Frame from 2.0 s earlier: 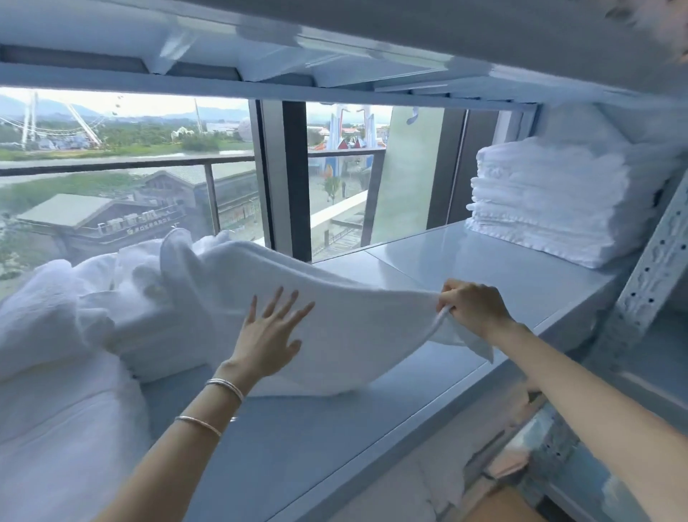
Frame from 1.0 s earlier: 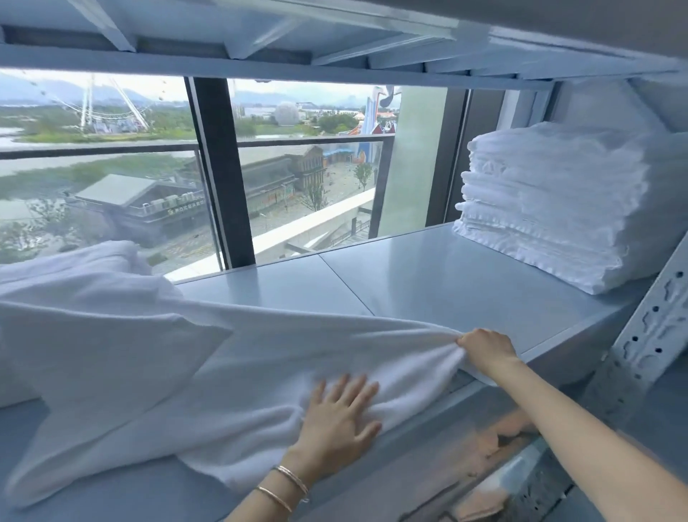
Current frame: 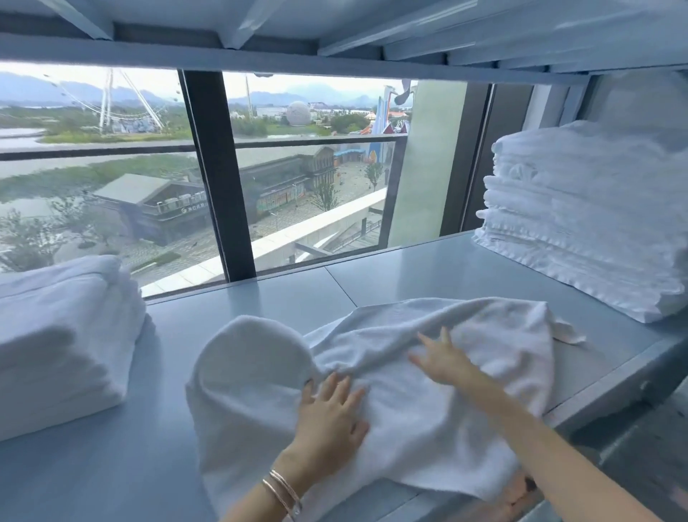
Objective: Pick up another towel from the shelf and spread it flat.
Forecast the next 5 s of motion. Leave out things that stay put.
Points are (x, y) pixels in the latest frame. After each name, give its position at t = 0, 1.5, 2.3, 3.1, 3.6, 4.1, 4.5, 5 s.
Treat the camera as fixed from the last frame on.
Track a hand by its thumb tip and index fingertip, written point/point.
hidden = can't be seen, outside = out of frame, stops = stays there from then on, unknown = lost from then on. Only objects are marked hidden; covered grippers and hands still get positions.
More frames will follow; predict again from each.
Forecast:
white towel: (371, 398) (437, 335) (383, 356) (352, 355) (316, 361) (297, 353) (289, 345) (301, 345)
left hand: (364, 423)/(361, 393) (183, 498)/(208, 504) (257, 422)/(246, 390) (288, 384)/(280, 367) (295, 377)/(284, 359) (390, 364)/(391, 340) (348, 357)/(347, 335) (441, 360)/(444, 345)
right hand: (408, 357)/(416, 335) (357, 353)/(327, 321) (283, 370)/(269, 352) (345, 355)/(341, 335) (489, 375)/(479, 370) (495, 379)/(495, 373) (520, 383)/(511, 372) (516, 370)/(496, 350)

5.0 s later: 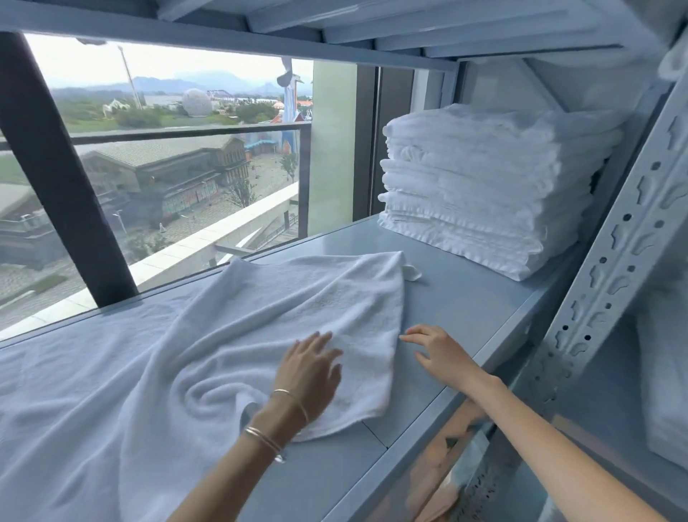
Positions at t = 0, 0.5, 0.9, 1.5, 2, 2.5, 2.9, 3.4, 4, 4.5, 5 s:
white towel: (177, 377) (203, 363) (177, 362) (202, 369) (248, 352) (302, 340) (297, 338) (301, 331) (298, 340) (295, 340) (280, 339)
left hand: (343, 357)/(347, 340) (354, 315)/(349, 319) (241, 309)/(242, 289) (309, 315)/(306, 304) (385, 245)/(379, 248) (372, 275)/(381, 270) (363, 301)/(355, 287) (334, 298)/(314, 288) (342, 299)/(336, 314) (353, 303)/(350, 309) (356, 290)/(345, 287)
right hand: (419, 349)/(400, 332) (429, 313)/(408, 296) (389, 296)/(370, 276) (391, 262)/(383, 265) (404, 195)/(393, 203) (415, 287)/(404, 275) (455, 292)/(453, 280) (445, 277)/(425, 271) (419, 272)/(425, 282) (414, 277)/(418, 284) (412, 259)/(405, 258)

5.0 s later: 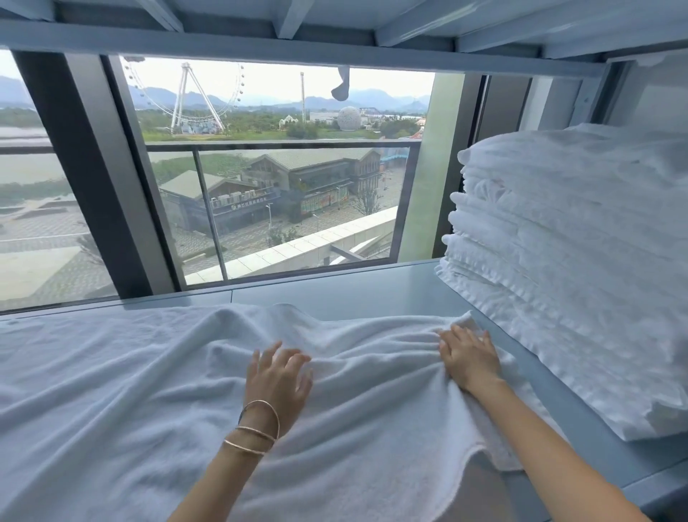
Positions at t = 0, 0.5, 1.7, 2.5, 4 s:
white towel: (210, 398) (204, 378) (206, 427) (47, 437) (379, 381)
left hand: (314, 368)/(316, 355) (274, 361)/(262, 339) (142, 435)/(165, 422) outside (440, 491)/(414, 393)
right hand: (441, 337)/(438, 331) (374, 379)/(374, 353) (355, 375)/(328, 360) outside (500, 391)/(473, 384)

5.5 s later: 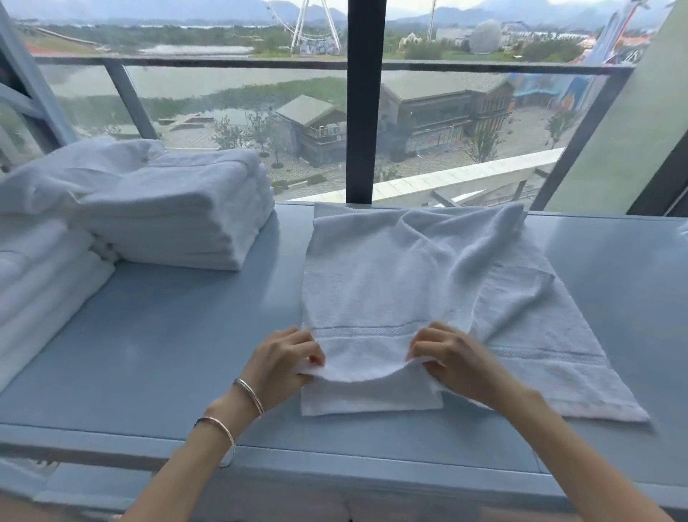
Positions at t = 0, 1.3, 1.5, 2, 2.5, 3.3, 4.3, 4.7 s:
white towel: (430, 307) (424, 317) (421, 317) (422, 323) (412, 319) (415, 312) (419, 316) (424, 315)
left hand: (307, 375)/(317, 364) (280, 401)/(293, 399) (256, 425)/(281, 413) (391, 341)/(388, 301) (384, 341)/(384, 306) (486, 424)/(488, 394) (444, 410)/(449, 414) (399, 420)/(423, 410)
right hand: (430, 361)/(412, 364) (446, 387)/(416, 372) (460, 393)/(452, 337) (526, 391)/(539, 342) (536, 348)/(524, 340) (604, 440)/(587, 432) (671, 456)/(647, 429) (650, 447)/(616, 421)

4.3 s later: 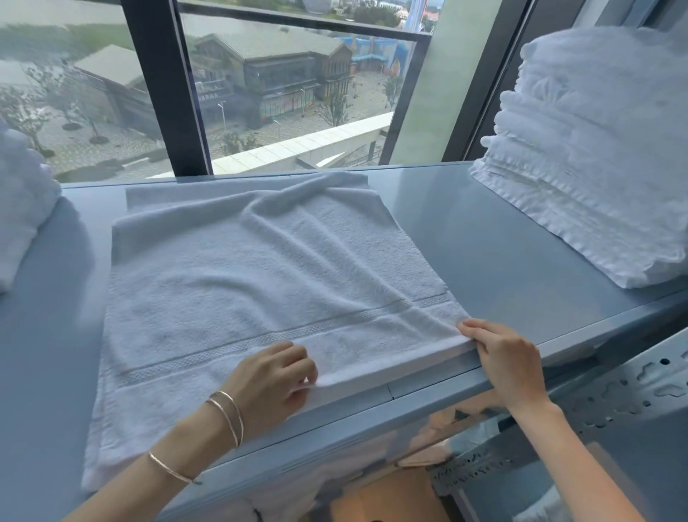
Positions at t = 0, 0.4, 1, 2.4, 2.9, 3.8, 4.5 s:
white towel: (269, 291) (273, 288) (279, 290) (355, 290) (362, 270) (362, 270) (352, 273)
left hand: (305, 378)/(309, 380) (260, 407)/(282, 387) (118, 475)/(146, 456) (205, 290)/(212, 285) (232, 286)/(223, 283) (245, 388)/(248, 368) (305, 274)/(305, 251)
right hand: (476, 346)/(460, 331) (463, 344)/(441, 333) (313, 359)/(301, 334) (329, 303)/(312, 275) (345, 276)/(329, 262) (363, 304)/(358, 273) (338, 307)/(343, 274)

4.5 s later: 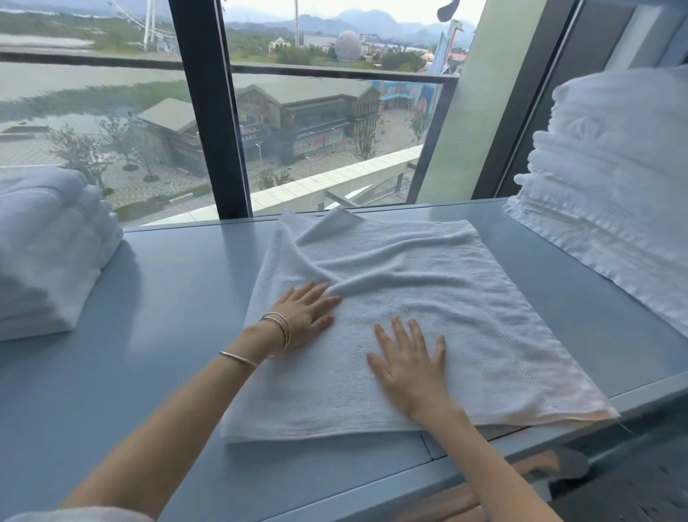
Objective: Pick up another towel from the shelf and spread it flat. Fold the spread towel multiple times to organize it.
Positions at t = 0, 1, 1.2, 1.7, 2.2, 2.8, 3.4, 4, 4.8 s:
white towel: (387, 317) (383, 319) (391, 310) (396, 319) (393, 315) (388, 312) (387, 317) (390, 332) (385, 319)
left hand: (339, 317)/(339, 293) (332, 371)/(329, 377) (244, 370)/(256, 346) (247, 340)/(256, 325) (344, 338)/(345, 311) (363, 397)/(354, 349) (372, 298)/(372, 278) (326, 261)/(313, 270) (306, 250)/(305, 246)
right hand: (374, 355)/(377, 318) (473, 321)/(451, 300) (420, 332)/(413, 311) (392, 355)/(380, 317) (363, 376)/(353, 336) (381, 382)/(378, 340) (394, 313)/(392, 289) (448, 273)/(450, 270) (441, 242)/(430, 226)

